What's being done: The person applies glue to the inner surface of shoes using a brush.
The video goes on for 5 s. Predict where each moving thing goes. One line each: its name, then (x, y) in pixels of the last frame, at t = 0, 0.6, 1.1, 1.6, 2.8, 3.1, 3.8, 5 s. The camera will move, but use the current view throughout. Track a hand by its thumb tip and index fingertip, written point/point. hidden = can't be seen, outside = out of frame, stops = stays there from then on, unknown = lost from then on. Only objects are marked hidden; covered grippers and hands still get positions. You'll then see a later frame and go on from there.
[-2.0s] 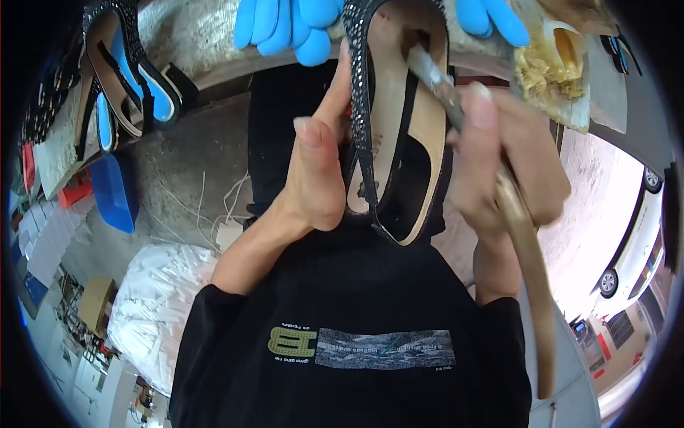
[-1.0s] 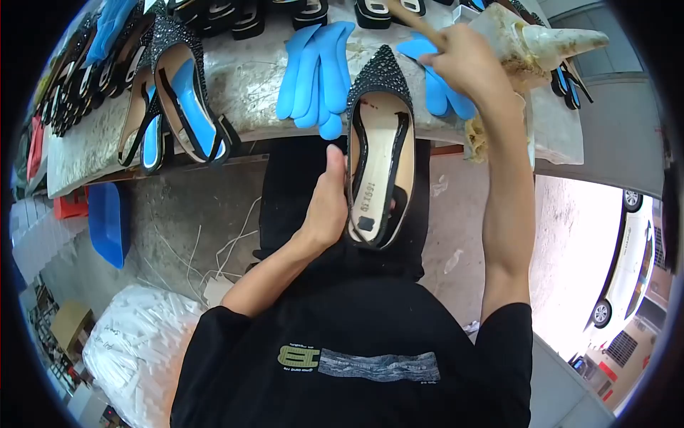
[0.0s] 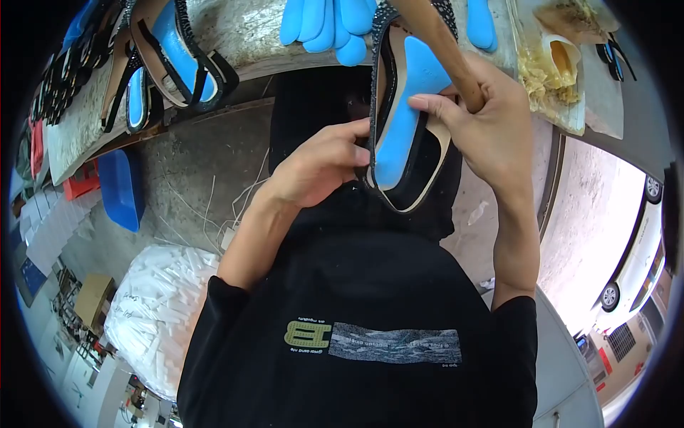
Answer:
wooden-handled glue brush: (454, 64) (403, 140) (437, 61) (657, 191) (515, 147) (520, 170) (512, 49) (624, 125)
black studded slingback shoe: (414, 102) (416, 95) (407, 90) (391, 78) (414, 111) (411, 103) (397, 100) (613, 107)
blue foam insole pad: (406, 112) (402, 109) (400, 124) (385, 112) (396, 113) (398, 111) (386, 107) (616, 115)
left hand: (364, 155)/(400, 137) (382, 186)/(395, 137) (382, 187)/(396, 150) (323, 75)/(408, 98) (316, 76)/(379, 52) (320, 80)/(380, 46) (309, 53)/(393, 54) outside
right hand: (422, 104)/(430, 77) (429, 122)/(419, 89) (458, 107)/(443, 88) (644, 136)/(633, 124) (536, 112)/(510, 133) (506, 107)/(492, 127) (497, 19)/(498, 44) (610, 126)/(610, 142)

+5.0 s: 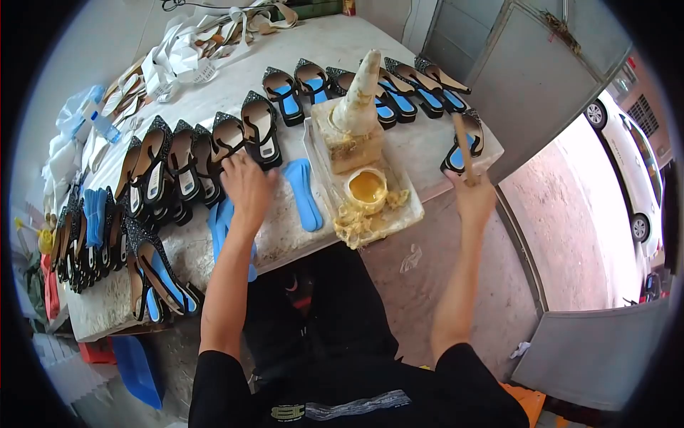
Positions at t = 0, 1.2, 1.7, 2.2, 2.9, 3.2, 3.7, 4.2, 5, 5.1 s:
wooden-handled glue brush: (466, 155) (430, 168) (486, 170) (313, 269) (308, 257) (310, 282) (285, 333) (295, 272) (306, 291) (305, 301)
black studded slingback shoe: (228, 144) (279, 272) (280, 278) (280, 286) (279, 292) (285, 296) (287, 303) (276, 295) (275, 287) (280, 291)
left hand: (257, 167)/(249, 158) (302, 336)/(274, 328) (254, 300)/(296, 286) (265, 301)/(282, 277) (256, 293)/(274, 269) (254, 285)/(275, 272) (255, 282)/(276, 280) (249, 286)/(272, 270) (255, 294)/(260, 263) (260, 296)/(264, 267)
right hand: (452, 175)/(469, 181) (382, 157)/(388, 173) (461, 161)/(452, 166) (293, 248)/(297, 251) (294, 239)/(297, 247) (301, 261)/(301, 273) (281, 326)/(284, 328) (292, 275)/(289, 268) (281, 266)/(283, 267) (292, 279)/(291, 287)

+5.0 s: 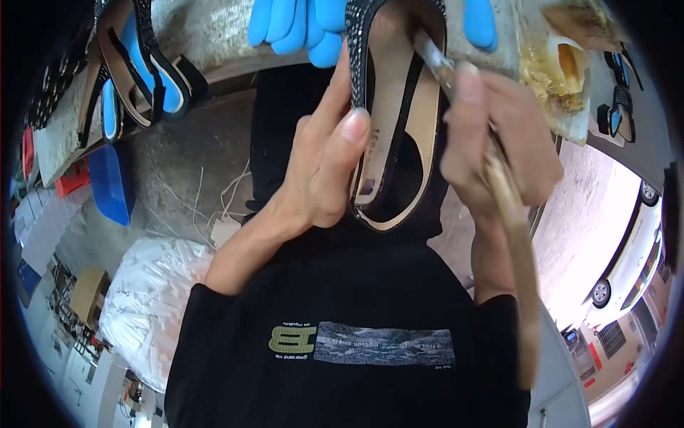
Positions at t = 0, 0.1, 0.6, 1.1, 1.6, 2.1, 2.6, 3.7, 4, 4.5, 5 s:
wooden-handled glue brush: (492, 166) (490, 190) (469, 84) (427, 92) hidden outside (469, 56) (386, 123) (654, 217) (659, 251) (499, 167)
black studded slingback shoe: (398, 107) (397, 116) (368, 108) (362, 104) (333, 96) (402, 81) (398, 97) (399, 82) (390, 79) (382, 87) (386, 119)
blue foam insole pad: (479, 21) (479, 21) (479, 21) (479, 21) (479, 21) outside (409, 134) (388, 114) (384, 120) (374, 127) (370, 127)
left hand: (352, 105)/(376, 43) (351, 109)/(373, 54) (311, 86)/(352, 93) (309, 61)/(343, 95) (242, 114)/(324, 71) (358, 98)/(410, 115) (325, 123)/(383, 126) (379, 193)/(382, 162) (359, 182)/(381, 145) (325, 105)/(395, 108) (335, 97)/(381, 70)
right hand: (457, 78)/(456, 83) (478, 123)/(461, 135) (460, 29)/(433, 42) (375, 58)/(399, 95) unknown

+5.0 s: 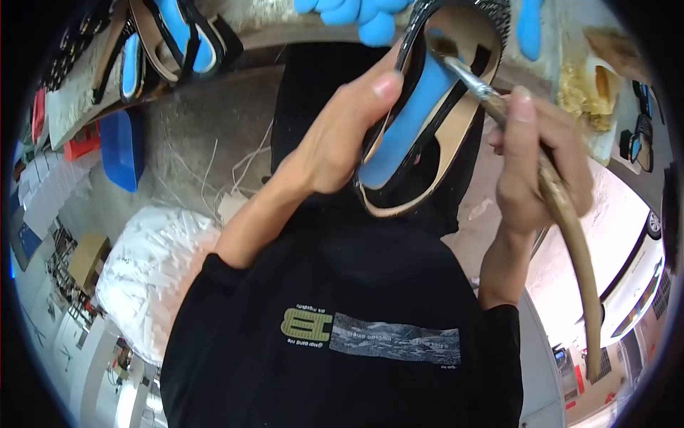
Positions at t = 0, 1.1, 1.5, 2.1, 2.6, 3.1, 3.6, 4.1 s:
wooden-handled glue brush: (540, 171) (618, 176) (614, 278) (606, 271) (607, 338) (664, 186) (662, 219) (561, 145)
black studded slingback shoe: hidden hidden hidden hidden hidden (457, 89) (446, 90) (458, 110)
left hand: (387, 74)/(430, 57) (404, 72)/(451, 87) unknown
right hand: (515, 101)/(511, 114) (612, 142)/(620, 121) (629, 262)/(619, 261) (618, 262)/(609, 256) (627, 328)/(628, 299) unknown

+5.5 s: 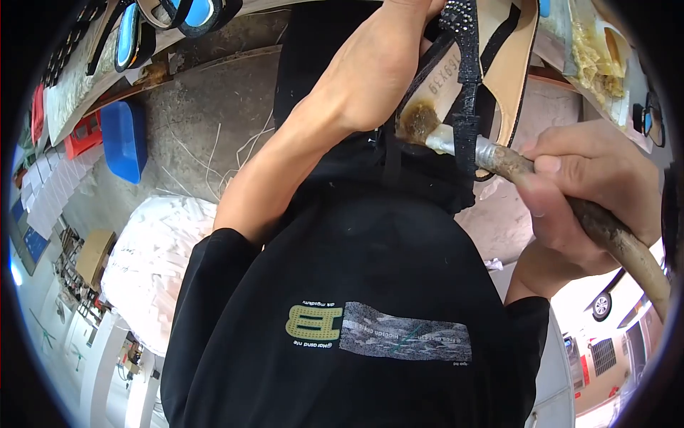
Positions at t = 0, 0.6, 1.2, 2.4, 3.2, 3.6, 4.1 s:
wooden-handled glue brush: (566, 203) (614, 140) (581, 129) hidden hidden outside outside
black studded slingback shoe: (476, 75) outside (527, 8) outside outside outside (467, 21)
blue foam insole pad: outside outside outside outside outside (478, 48) (446, 52)
left hand: outside/(450, 4) outside (410, 16)/outside (180, 8)/outside outside/(474, 19) (388, 25)/(452, 42) (422, 125)/(446, 64)
right hand: (558, 151)/(561, 162) (619, 295)/(602, 175) (559, 49)/(550, 53) unknown

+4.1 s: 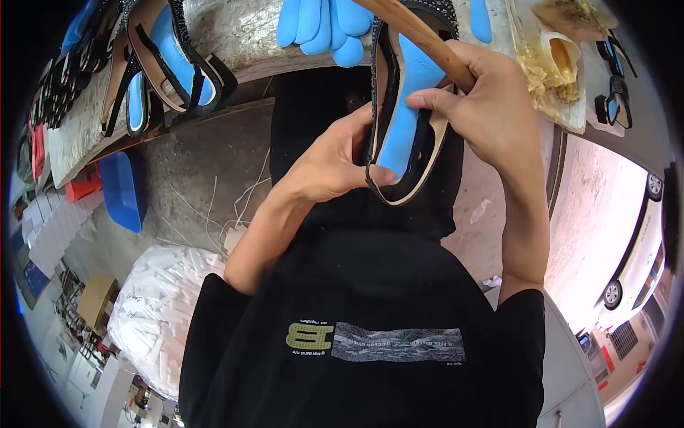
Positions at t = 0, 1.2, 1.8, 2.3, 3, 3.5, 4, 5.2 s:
wooden-handled glue brush: (440, 53) (420, 88) (657, 186) (626, 168) (531, 164) (487, 108) (660, 199) (498, 20)
black studded slingback shoe: (411, 96) (409, 72) (423, 60) (422, 74) (412, 103) (401, 97) (290, 57) hidden
blue foam insole pad: (406, 112) (403, 108) (402, 105) (408, 106) (399, 105) (400, 92) (297, 116) hidden
left hand: (391, 179)/(406, 123) (394, 177)/(405, 121) (388, 132)/(425, 111) (347, 87)/(390, 52) (371, 69)/(405, 41) (315, 47)/(402, 49) (225, 151)/(329, 97) unknown
right hand: (429, 104)/(431, 82) (432, 102)/(414, 69) (639, 120)/(629, 111) (627, 162)/(619, 141) (510, 49)/(500, 44) (495, 23)/(491, 39) (634, 133)/(635, 119) (588, 23)/(598, 29)

